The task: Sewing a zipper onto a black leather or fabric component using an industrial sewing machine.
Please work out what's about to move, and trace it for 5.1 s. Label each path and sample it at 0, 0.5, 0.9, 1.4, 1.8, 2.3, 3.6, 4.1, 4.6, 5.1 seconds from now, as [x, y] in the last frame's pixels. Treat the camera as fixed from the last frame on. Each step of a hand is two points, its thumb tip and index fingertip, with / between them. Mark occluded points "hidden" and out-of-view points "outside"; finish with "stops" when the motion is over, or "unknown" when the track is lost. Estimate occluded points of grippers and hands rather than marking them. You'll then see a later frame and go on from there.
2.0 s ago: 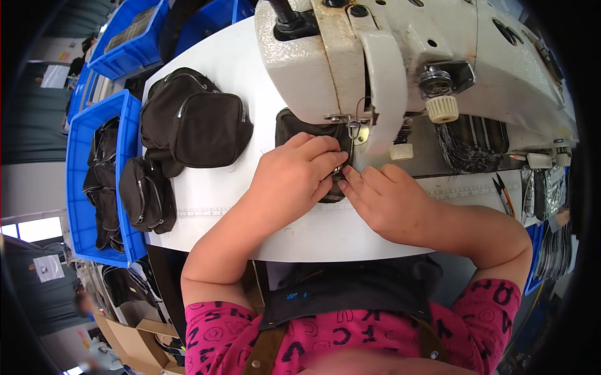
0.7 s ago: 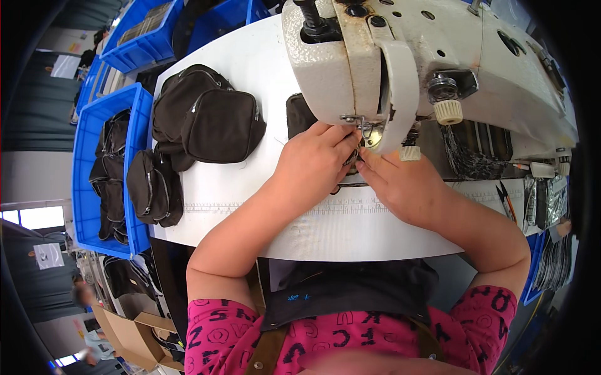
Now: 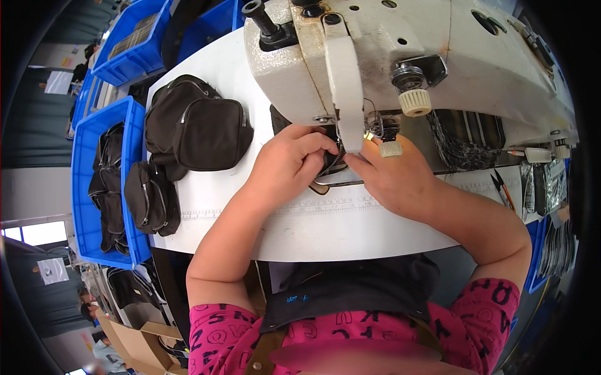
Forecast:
black zippered pouch with plaid lining: [308, 138] [307, 144] [308, 143] [308, 140] [308, 133] [306, 137] [307, 137] [304, 128] [298, 125] [299, 124]
left hand: [320, 156]/[329, 151] [329, 169]/[321, 161] [331, 158]/[341, 139] [332, 171]/[346, 154] [335, 163]/[343, 147] [330, 162]/[340, 146] [327, 158]/[341, 145] [327, 163]/[343, 145] [329, 158]/[338, 143] [331, 158]/[345, 140]
right hand: [370, 174]/[353, 154] [368, 177]/[347, 160] [366, 178]/[349, 162] [368, 184]/[358, 173] [369, 174]/[355, 160] [367, 178]/[351, 161] [367, 177]/[354, 163] [368, 170]/[355, 158] [372, 163]/[348, 144] [364, 168]/[347, 155]

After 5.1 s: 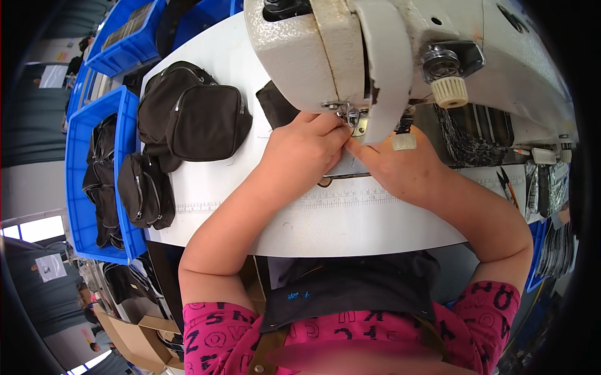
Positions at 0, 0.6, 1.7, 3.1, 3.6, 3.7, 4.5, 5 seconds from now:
black zippered pouch with plaid lining: [301, 112] [297, 111] [296, 115] [296, 111] [296, 114] [295, 115] [298, 128] [303, 134]
left hand: [334, 148]/[350, 130] [329, 141]/[340, 117] [328, 138]/[327, 128] [336, 144]/[346, 130] [330, 142]/[345, 127] [327, 142]/[342, 128] [338, 145]/[347, 129] [315, 140]/[334, 125]
right hand: [369, 159]/[351, 145] [375, 153]/[352, 136] [366, 158]/[341, 142] [365, 155]/[348, 143] [370, 153]/[350, 138] [373, 155]/[352, 139] [377, 150]/[358, 138] [370, 177]/[347, 160]

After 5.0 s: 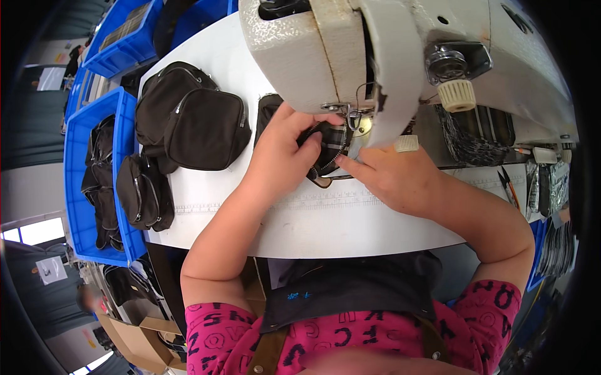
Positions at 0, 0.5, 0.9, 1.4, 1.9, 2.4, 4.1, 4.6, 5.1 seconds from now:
black zippered pouch with plaid lining: [302, 134] [301, 147] [304, 145] [304, 145] [306, 148] [306, 148] [308, 149] [307, 148] [302, 149]
left hand: [315, 141]/[334, 125] [326, 168]/[327, 159] [327, 153]/[327, 135] [327, 151]/[335, 140] [330, 165]/[340, 153] [330, 165]/[341, 153] [331, 174]/[344, 155] [331, 170]/[342, 153] [326, 174]/[337, 155]
right hand: [371, 177]/[348, 160] [369, 179]/[344, 160] [366, 181]/[340, 161] [366, 179]/[348, 160] [366, 181]/[352, 167] [367, 182]/[355, 168] [368, 192]/[359, 178] [366, 199]/[357, 179] [360, 195]/[362, 188]

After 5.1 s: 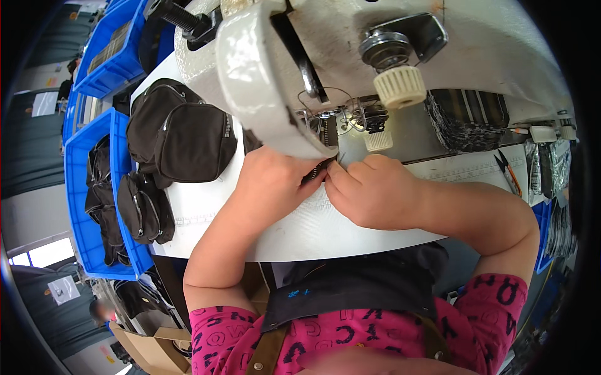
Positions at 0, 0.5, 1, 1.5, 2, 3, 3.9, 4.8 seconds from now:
left hand: [314, 175]/[323, 155] [303, 172]/[307, 163] [303, 172]/[293, 154] [311, 179]/[300, 156] [308, 171]/[315, 135] [320, 181]/[308, 170] [302, 133]/[308, 127] [264, 112]/[261, 98]
right hand: [350, 192]/[351, 186] [351, 158]/[345, 154] [352, 154]/[341, 146] [353, 146]/[342, 142] [352, 136]/[344, 130] [356, 147]/[339, 132] [353, 152]/[344, 145] [363, 151]/[344, 140]

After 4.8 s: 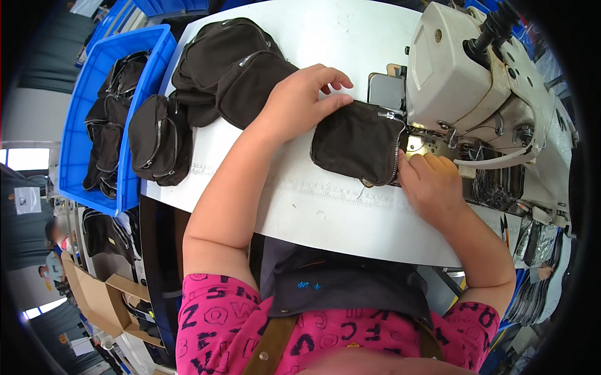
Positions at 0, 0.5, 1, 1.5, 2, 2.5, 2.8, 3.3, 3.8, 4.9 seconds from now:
left hand: [345, 99]/[346, 87] [344, 101]/[349, 91] [384, 157]/[402, 152] [378, 178]/[389, 153] [371, 181]/[392, 160] [373, 181]/[389, 155] [379, 181]/[392, 150] [376, 176]/[382, 157] [368, 185]/[377, 167] [369, 185]/[380, 165]
right hand: [410, 172]/[401, 156] [406, 180]/[400, 163] [398, 183]/[397, 171] [411, 170]/[408, 157] [398, 194]/[401, 186] [401, 170]/[404, 163] [405, 166]/[399, 156] [400, 181]/[397, 175] [402, 174]/[402, 170] [403, 193]/[403, 186]

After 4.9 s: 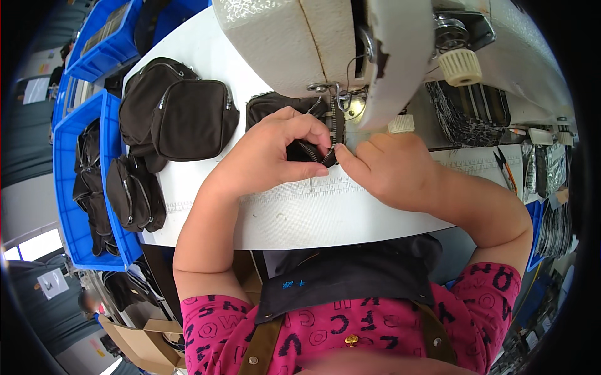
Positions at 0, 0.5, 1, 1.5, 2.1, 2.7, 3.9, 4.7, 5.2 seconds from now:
left hand: [321, 172]/[325, 147] [317, 168]/[321, 149] [322, 160]/[329, 150] [331, 158]/[334, 152] [342, 158]/[343, 153] [266, 99]/[264, 81] [319, 155]/[315, 139] [301, 125]/[302, 132] [294, 115]/[299, 94]
right hand: [364, 167]/[359, 159] [361, 173]/[344, 156] [358, 173]/[342, 156] [373, 166]/[350, 156] [374, 164]/[353, 153] [374, 161]/[353, 150] [356, 167]/[339, 149] [357, 166]/[338, 146] [366, 161]/[352, 144]

